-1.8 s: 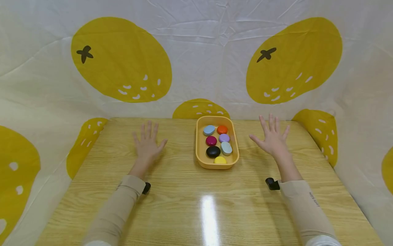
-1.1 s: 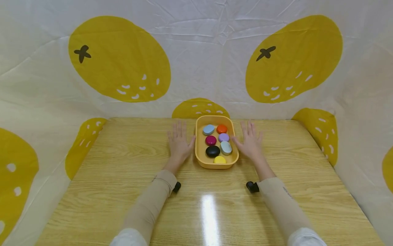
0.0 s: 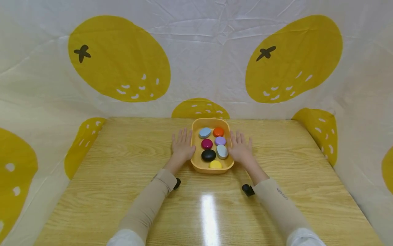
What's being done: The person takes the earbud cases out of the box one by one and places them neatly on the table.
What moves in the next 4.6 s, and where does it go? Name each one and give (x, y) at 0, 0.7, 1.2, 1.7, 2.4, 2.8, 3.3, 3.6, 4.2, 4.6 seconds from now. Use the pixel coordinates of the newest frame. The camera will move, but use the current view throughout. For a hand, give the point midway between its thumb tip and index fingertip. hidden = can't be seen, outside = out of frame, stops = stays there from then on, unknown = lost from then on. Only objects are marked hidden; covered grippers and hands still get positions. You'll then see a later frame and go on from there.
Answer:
yellow-orange plastic box: (212, 146) (192, 163) (184, 170) (180, 176) stops
black oval earbud case: (209, 156) (189, 173) (181, 182) (177, 187) (177, 187) (177, 187) (176, 188) (177, 188) (177, 183) (194, 160)
light blue earbud case: (204, 133) (187, 146) (180, 153) (176, 157) stops
pale mint earbud case: (222, 152) (204, 168) (197, 176) (193, 181) stops
magenta round earbud case: (207, 144) (188, 159) (181, 167) (177, 172) stops
yellow round earbud case: (216, 165) (196, 185) (188, 196) (184, 201) stops
lavender round earbud case: (220, 141) (203, 156) (197, 163) (193, 167) stops
left hand: (192, 138) (170, 154) (162, 163) unknown
right hand: (229, 137) (212, 154) (205, 163) (201, 168) (193, 165) (176, 179) (171, 191) (170, 193) (171, 187) (186, 163)

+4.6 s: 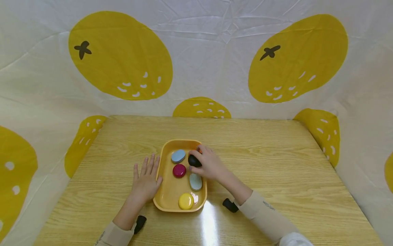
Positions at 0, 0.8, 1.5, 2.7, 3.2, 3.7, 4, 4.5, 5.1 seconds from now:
black oval earbud case: (196, 160) (219, 153) stops
light blue earbud case: (178, 156) (178, 156) (178, 156) (177, 157) (177, 158) (178, 156) (186, 149) (214, 145) (237, 150)
right hand: (188, 162) (213, 153) (215, 155) (173, 157) (172, 160) (172, 158) (182, 152) (209, 147) (233, 152)

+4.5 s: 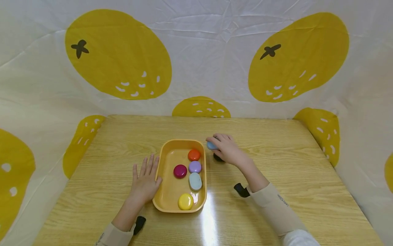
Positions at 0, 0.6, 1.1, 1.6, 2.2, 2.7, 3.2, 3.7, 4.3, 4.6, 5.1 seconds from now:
light blue earbud case: (213, 145) (237, 150) (238, 155) stops
pale mint earbud case: (195, 181) (195, 181) (195, 181) (195, 181) (195, 181) (195, 181) (195, 183) (194, 183) (194, 173) (212, 156) (252, 149)
right hand: (208, 147) (232, 152) (234, 156) (234, 156) (207, 157) (192, 179) (188, 188) (189, 189) (191, 177) (207, 158) (248, 149)

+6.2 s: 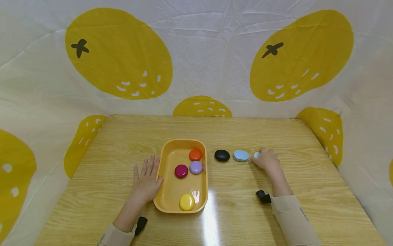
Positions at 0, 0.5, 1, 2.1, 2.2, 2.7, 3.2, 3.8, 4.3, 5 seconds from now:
magenta round earbud case: (181, 172) (181, 172) (181, 172) (180, 172) (180, 172) (180, 172) (192, 160) (247, 148) (277, 156) (279, 160)
right hand: (258, 156) (252, 147) (210, 150) (175, 175) (175, 175) (174, 175) (186, 164) (243, 148) (274, 154) (277, 160)

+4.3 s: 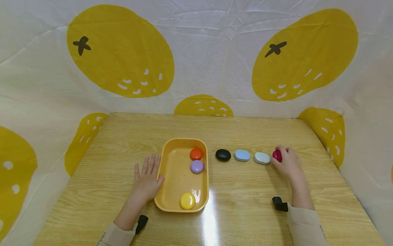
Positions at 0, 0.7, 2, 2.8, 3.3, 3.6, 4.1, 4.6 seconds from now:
yellow round earbud case: (187, 200) (187, 200) (187, 200) (187, 200) (187, 203) (187, 203) (190, 180) (214, 162)
right hand: (275, 154) (278, 160) (206, 169) (184, 207) (184, 210) (184, 210) (186, 185) (209, 165)

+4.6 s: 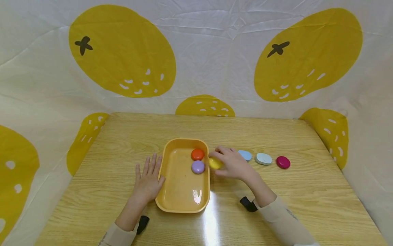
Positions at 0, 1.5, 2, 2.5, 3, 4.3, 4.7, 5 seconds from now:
yellow round earbud case: (216, 163) (226, 173) stops
lavender round earbud case: (198, 167) (198, 167) (198, 167) hidden hidden (220, 158) (239, 165) (243, 171)
right hand: (211, 166) (218, 168) (200, 160) (188, 169) (191, 171) (216, 160) (234, 166) (239, 172)

